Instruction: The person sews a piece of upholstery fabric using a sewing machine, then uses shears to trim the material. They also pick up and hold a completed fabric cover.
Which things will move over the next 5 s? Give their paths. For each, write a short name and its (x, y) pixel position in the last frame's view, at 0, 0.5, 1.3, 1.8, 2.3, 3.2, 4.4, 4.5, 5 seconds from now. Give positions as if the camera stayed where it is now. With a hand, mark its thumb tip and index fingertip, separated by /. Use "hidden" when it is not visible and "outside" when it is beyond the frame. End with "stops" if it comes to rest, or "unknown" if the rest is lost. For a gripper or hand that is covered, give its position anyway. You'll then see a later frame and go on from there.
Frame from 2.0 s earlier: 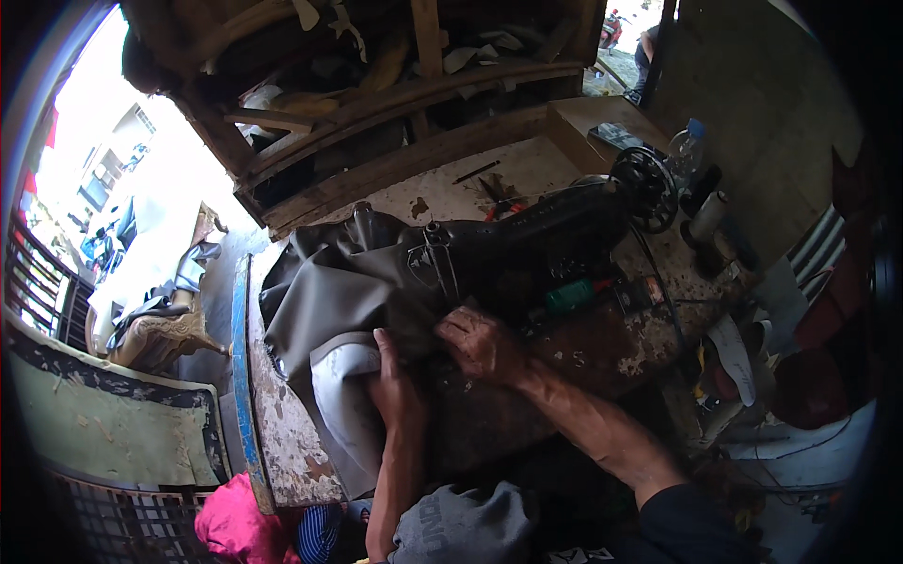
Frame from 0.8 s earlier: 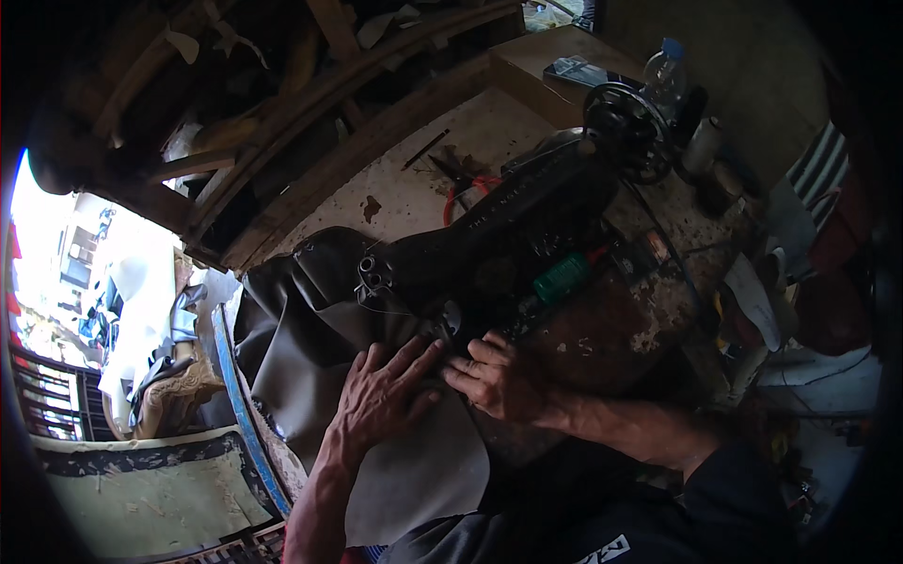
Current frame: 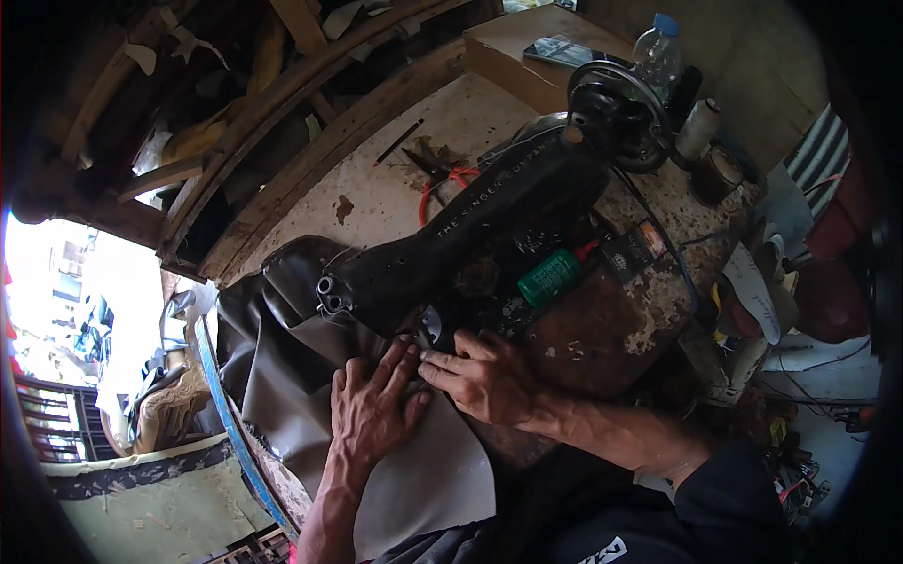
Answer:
left hand: (422, 398)/(413, 351) (422, 386)/(407, 342) (416, 374)/(391, 336) (413, 385)/(409, 345) (423, 397)/(416, 350) (434, 373)/(405, 337) (431, 361)/(405, 330) stops
right hand: (447, 386)/(423, 367) (444, 374)/(427, 353) (433, 356)/(413, 340) (435, 385)/(450, 377) (445, 393)/(462, 388) (446, 357)/(461, 357) (383, 288)/(361, 260) stops

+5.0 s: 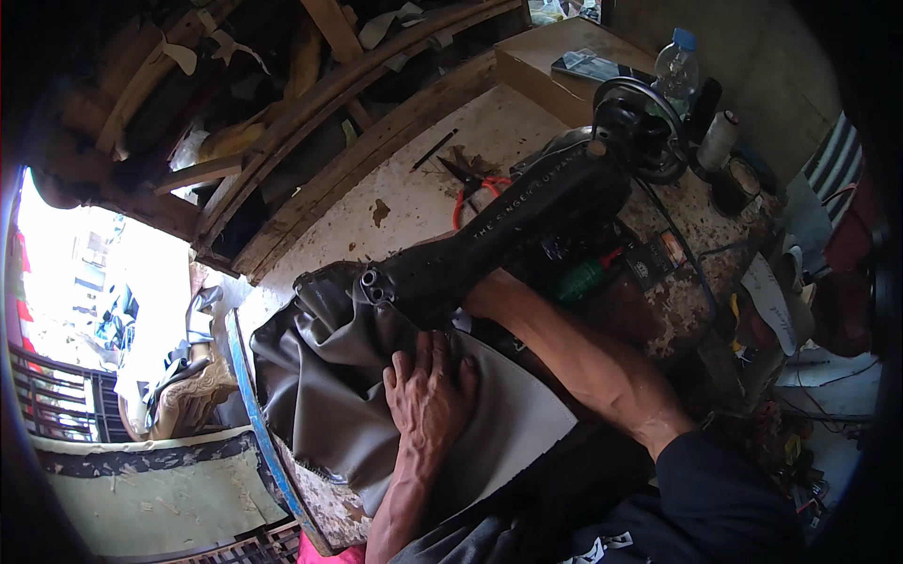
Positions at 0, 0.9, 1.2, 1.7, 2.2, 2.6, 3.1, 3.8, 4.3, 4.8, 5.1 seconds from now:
grey-brown vinyl upholstery cover: (381, 392) (372, 390) (367, 394) (378, 385) (332, 440) (324, 436) (319, 437) (314, 435) (334, 456) (348, 449) (343, 457)
orange-handled shears: (473, 183) (473, 183) (473, 183) (473, 183) (473, 183) (472, 174) (518, 262) (441, 431) hidden hidden hidden
left hand: (463, 362)/(439, 329) (463, 354)/(435, 322) (462, 358)/(433, 325) (468, 352)/(443, 317) (401, 429)/(377, 399) (392, 375)/(382, 349) (369, 393)/(367, 394) (354, 400)/(356, 396) (468, 426)/(451, 405) (465, 429)/(426, 404) (419, 477)/(403, 460)
right hand: (424, 291)/(403, 263) (425, 270)/(415, 233) (560, 164)/(572, 173) (654, 66)/(665, 68) (637, 209)/(639, 204) (487, 211)/(488, 191) (494, 226)/(498, 225) (451, 441)/(453, 428) (464, 353)/(455, 343) (376, 295)/(381, 293) (372, 299)/(387, 290)

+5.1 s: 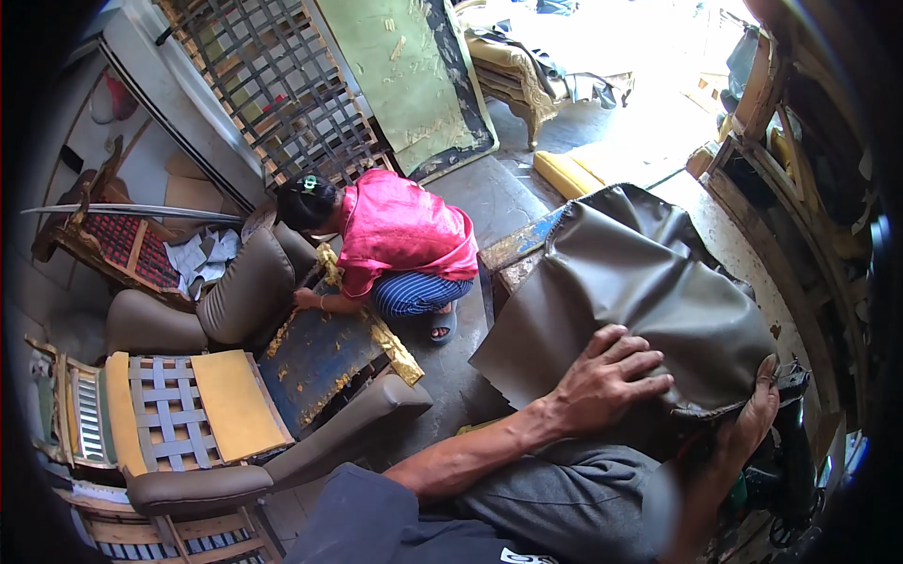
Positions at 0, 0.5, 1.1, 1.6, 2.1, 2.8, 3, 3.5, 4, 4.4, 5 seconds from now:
grey-brown vinyl upholstery cover: (628, 303) (632, 304) (621, 289) (626, 296) (588, 304) (587, 298) stops
left hand: (639, 391)/(667, 381) (666, 427)/(675, 341) (589, 382)/(588, 317) (505, 350)/(507, 299) (475, 335)/(459, 298) (565, 344)/(539, 304) (563, 354)/(553, 326) (571, 352)/(567, 336) (576, 347)/(571, 328) (575, 342)/(571, 323) (573, 343)/(561, 317)
right hand: (772, 357)/(756, 355) (767, 318)/(747, 302) (728, 342)/(754, 324) (822, 329)/(828, 317) (737, 314)/(736, 306) (673, 339)/(675, 334) (669, 348)/(671, 344) (660, 350)/(662, 346) stops

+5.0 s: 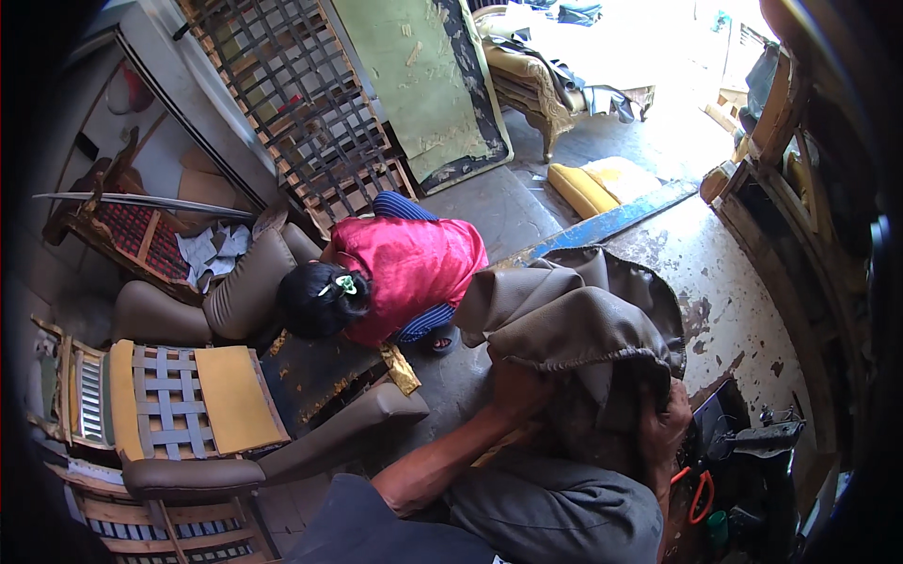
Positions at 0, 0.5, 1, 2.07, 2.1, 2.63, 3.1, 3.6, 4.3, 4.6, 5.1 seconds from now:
left hand: (566, 369)/(557, 341) (567, 359)/(562, 334) (569, 351)/(561, 322) (564, 343)/(554, 314) (564, 343)/(555, 313) (562, 344)/(554, 315) (561, 342)/(552, 312) (563, 341)/(555, 311) (560, 344)/(552, 315) (560, 347)/(552, 318) (574, 346)/(567, 312)

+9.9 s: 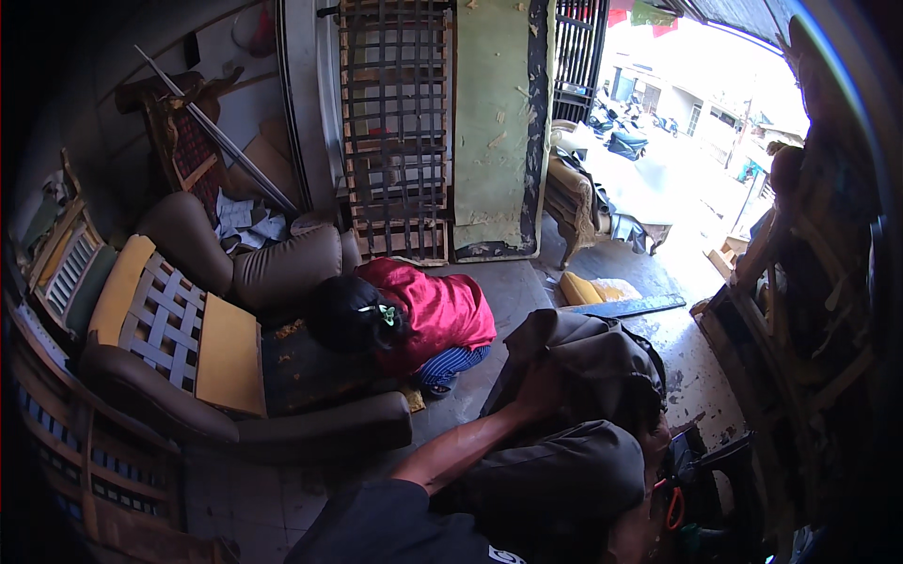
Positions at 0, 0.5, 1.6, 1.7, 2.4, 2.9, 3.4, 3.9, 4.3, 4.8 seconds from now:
grey-brown vinyl upholstery cover: (590, 361) (591, 362) (590, 361) (590, 361) (590, 362) (589, 363) (590, 363) (596, 362) (688, 296) (746, 264)
left hand: (578, 377)/(576, 360) (578, 377)/(576, 360) (578, 375)/(576, 360) (579, 374)/(577, 359) (578, 372)/(576, 358) (582, 371)/(580, 356) (581, 374)/(580, 360) (589, 370)/(588, 355) (578, 216)/(581, 213) (624, 146)/(632, 141)
right hand: (642, 409)/(646, 409) (642, 409)/(645, 410) (642, 410)/(645, 412) (644, 412)/(647, 413) (643, 412)/(647, 411) (642, 412)/(646, 413) (644, 414)/(649, 414) (655, 415)/(657, 412) (773, 317)/(783, 305) (847, 265)/(850, 263)

